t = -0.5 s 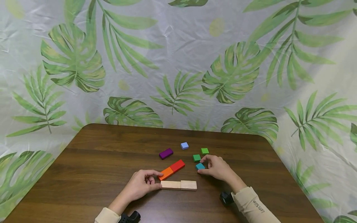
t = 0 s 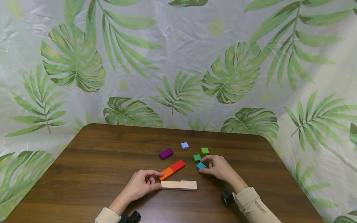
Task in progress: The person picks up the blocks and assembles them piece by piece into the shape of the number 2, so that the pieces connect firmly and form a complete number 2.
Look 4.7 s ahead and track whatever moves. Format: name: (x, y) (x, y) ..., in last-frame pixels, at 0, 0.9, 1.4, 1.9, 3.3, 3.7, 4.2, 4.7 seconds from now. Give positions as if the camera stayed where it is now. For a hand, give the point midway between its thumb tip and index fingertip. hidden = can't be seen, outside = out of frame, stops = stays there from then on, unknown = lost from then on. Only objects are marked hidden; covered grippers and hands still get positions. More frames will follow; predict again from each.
teal square block: (201, 166) (199, 163) (194, 158) (190, 157) (188, 159) stops
right hand: (202, 166) (202, 164) (197, 159) (193, 157) (191, 159) (191, 160) (189, 159) (188, 158)

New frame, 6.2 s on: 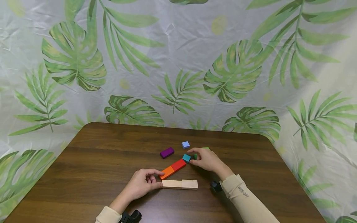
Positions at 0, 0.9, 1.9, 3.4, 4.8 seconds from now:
dark green square block: (196, 157) (198, 156) (198, 156) (197, 154) (190, 151)
right hand: (191, 157) (200, 155) (199, 156) (200, 155) (193, 150)

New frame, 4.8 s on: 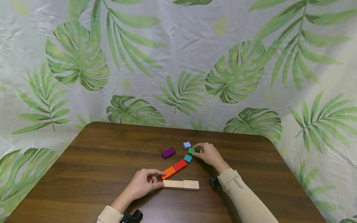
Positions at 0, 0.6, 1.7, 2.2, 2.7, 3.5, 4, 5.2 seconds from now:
right hand: (194, 151) (192, 151) (192, 152) (191, 151) (195, 150) (190, 144) stops

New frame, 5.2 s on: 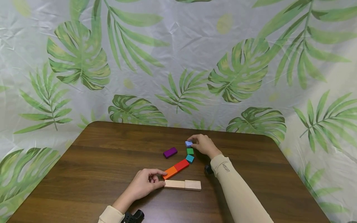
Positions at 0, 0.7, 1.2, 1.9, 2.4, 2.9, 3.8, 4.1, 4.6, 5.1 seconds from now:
right hand: (191, 142) (190, 144) (190, 144) (190, 144) (190, 144) (190, 143) (178, 146) (176, 149) stops

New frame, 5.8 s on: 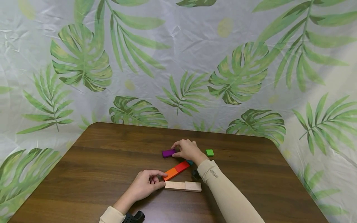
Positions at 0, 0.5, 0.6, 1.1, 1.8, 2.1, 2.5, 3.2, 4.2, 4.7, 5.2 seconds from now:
purple rectangular block: (169, 153) (169, 151) (170, 150) (173, 146) (173, 146) (175, 145) stops
right hand: (174, 152) (176, 151) (176, 149) (179, 146) (180, 145) (181, 144) (182, 144) (182, 144) (189, 141) (198, 142) (207, 146)

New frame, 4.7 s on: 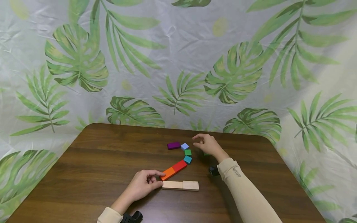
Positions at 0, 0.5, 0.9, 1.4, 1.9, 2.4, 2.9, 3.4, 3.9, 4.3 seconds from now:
lime green square block: (207, 151) (207, 151) (207, 151) (207, 151) (207, 151) (207, 151) (207, 151) (207, 152) (205, 148) (193, 143)
right hand: (195, 141) (204, 145) (210, 150) (210, 152) (210, 152) (209, 152) (209, 152) (209, 152) (207, 149) (196, 145)

